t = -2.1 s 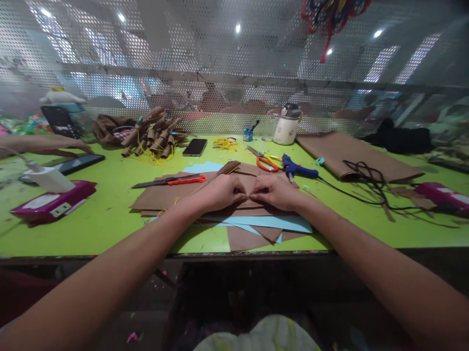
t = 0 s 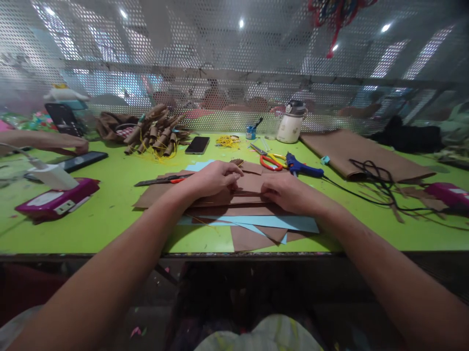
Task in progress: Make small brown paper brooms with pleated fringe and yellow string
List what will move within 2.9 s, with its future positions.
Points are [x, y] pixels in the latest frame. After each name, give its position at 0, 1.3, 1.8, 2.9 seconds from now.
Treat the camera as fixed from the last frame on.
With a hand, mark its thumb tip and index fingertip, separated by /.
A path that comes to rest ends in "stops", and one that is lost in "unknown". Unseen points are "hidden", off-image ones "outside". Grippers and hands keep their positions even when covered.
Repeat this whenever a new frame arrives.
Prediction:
narrow brown paper strip: [250, 193] [258, 185] [257, 191] [260, 193]
left hand: [239, 178]/[243, 181] [257, 188]/[254, 193] [256, 193]/[246, 200] [250, 195]/[240, 202]
right hand: [266, 194]/[265, 199] [260, 185]/[264, 194] [258, 191]/[265, 204] [273, 192]/[271, 200]

